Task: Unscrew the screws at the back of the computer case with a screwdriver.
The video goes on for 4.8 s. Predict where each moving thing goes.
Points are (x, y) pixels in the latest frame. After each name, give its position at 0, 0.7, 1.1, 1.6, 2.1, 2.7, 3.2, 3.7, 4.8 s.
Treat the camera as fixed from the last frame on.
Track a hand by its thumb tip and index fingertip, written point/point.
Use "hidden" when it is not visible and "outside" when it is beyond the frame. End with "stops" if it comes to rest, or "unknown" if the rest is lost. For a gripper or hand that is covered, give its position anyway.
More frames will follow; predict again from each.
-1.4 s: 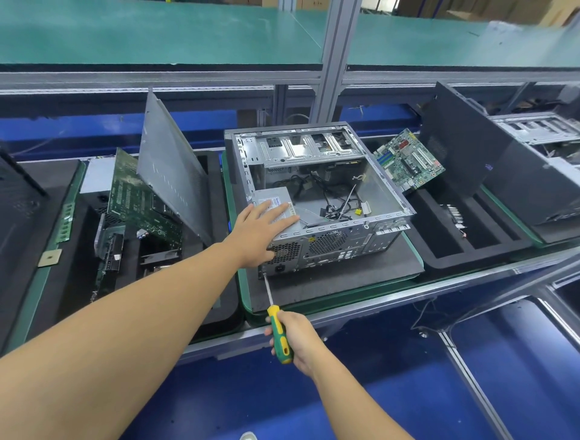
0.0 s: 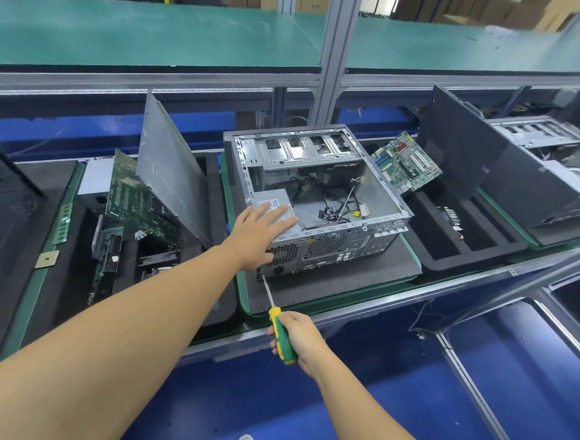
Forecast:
left hand: (271, 252)/(295, 214) (271, 251)/(294, 215) (271, 251)/(295, 214) (284, 247)/(296, 216) (275, 215)/(279, 194) (261, 283)/(261, 287) (272, 291)/(270, 291) (278, 289)/(274, 290) (270, 294)/(270, 287)
right hand: (281, 319)/(270, 322) (276, 317)/(274, 319) (281, 319)/(270, 319) (275, 318)/(280, 312) (278, 315)/(281, 313) (277, 311)/(280, 310) (285, 313)/(272, 318) (278, 317)/(281, 320) (278, 316)/(281, 311)

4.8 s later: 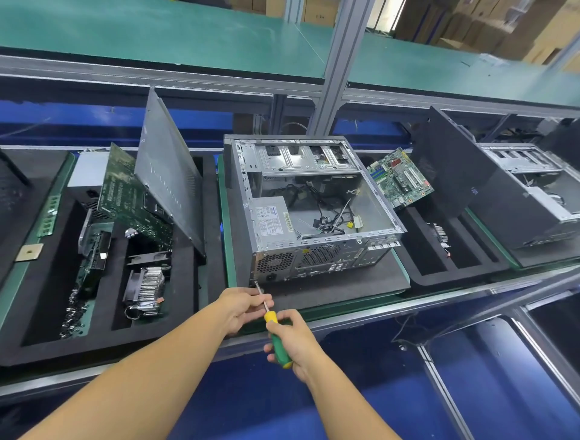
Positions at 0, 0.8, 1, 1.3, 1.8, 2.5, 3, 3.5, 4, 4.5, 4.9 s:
green and yellow screwdriver: (273, 323) (270, 325) (276, 325) (318, 319) (373, 289) (444, 259) (436, 251) (440, 249) (421, 234) (351, 281) (310, 317)
left hand: (262, 301)/(261, 294) (261, 284)/(258, 287) (261, 284)/(261, 285) (267, 289)/(272, 296) (354, 289)/(354, 299) (400, 220)/(390, 206) (382, 215)/(372, 224) (380, 215)/(371, 224) (352, 217)/(346, 226) (296, 257)/(302, 223) (297, 253)/(306, 231)
right hand: (268, 324)/(272, 319) (270, 321)/(263, 325) (277, 322)/(269, 325) (302, 321)/(307, 326) (353, 288)/(353, 286) (435, 266)/(435, 264) (429, 256)/(428, 253) (432, 251)/(429, 251) (409, 232)/(409, 237) (347, 275)/(339, 282) (307, 312)/(301, 306)

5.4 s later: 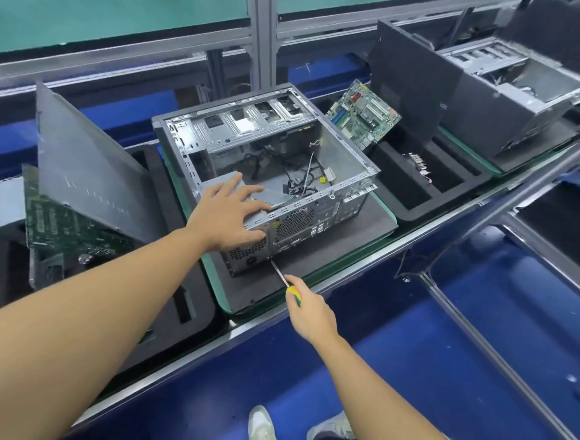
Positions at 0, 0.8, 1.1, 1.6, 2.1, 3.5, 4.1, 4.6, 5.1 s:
right hand: (289, 291)/(284, 276) (288, 290)/(278, 278) (287, 288)/(293, 286) (286, 287)/(284, 305) (287, 290)/(297, 305) (293, 296)/(284, 306) (289, 292)/(287, 298) (291, 292)/(292, 294) (291, 295)/(285, 304)

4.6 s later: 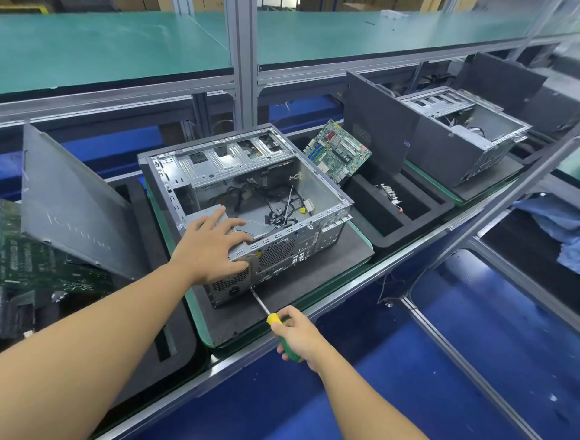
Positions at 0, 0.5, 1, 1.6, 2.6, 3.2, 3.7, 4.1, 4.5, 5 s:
green and yellow screwdriver: (276, 324) (273, 326) (273, 326) (250, 342) (174, 386) stops
left hand: (249, 260)/(253, 237) (249, 261)/(252, 238) (249, 261)/(253, 238) (214, 279)/(220, 252) (138, 315)/(141, 282) stops
right hand: (274, 322)/(275, 323) (274, 324)/(268, 334) (276, 325)/(268, 333) (250, 342)/(250, 342) (174, 388)/(166, 392) (168, 384)/(170, 390) (168, 384)/(173, 393) (177, 392)/(173, 399) (177, 394)/(166, 401) (179, 386)/(172, 394)

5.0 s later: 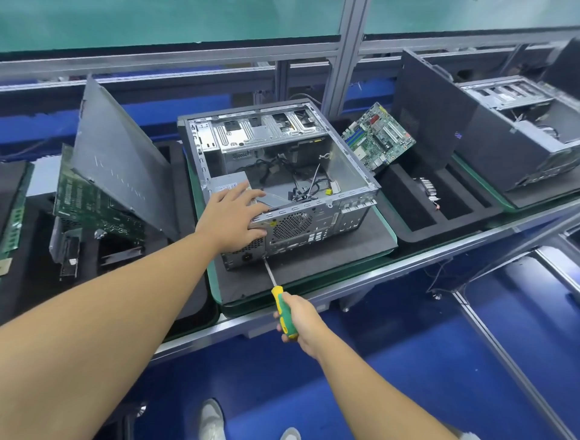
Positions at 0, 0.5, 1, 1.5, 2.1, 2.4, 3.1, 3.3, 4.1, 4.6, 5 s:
left hand: (267, 229)/(270, 206) (267, 229)/(269, 206) (267, 229)/(270, 207) (267, 231)/(269, 207) (261, 277)/(263, 279) (285, 279)/(281, 292) (281, 276)/(277, 283) (279, 278)/(276, 283) (278, 274)/(274, 277) (267, 255)/(265, 266) (264, 256)/(264, 267)
right hand: (283, 296)/(276, 303) (279, 303)/(282, 300) (288, 301)/(279, 302) (286, 300)/(273, 307) (285, 299)/(276, 304) (278, 301)/(285, 294) (281, 300)/(283, 304) (281, 300)/(286, 298) (287, 294)/(283, 293) (289, 296)/(288, 291) (294, 296)/(291, 291)

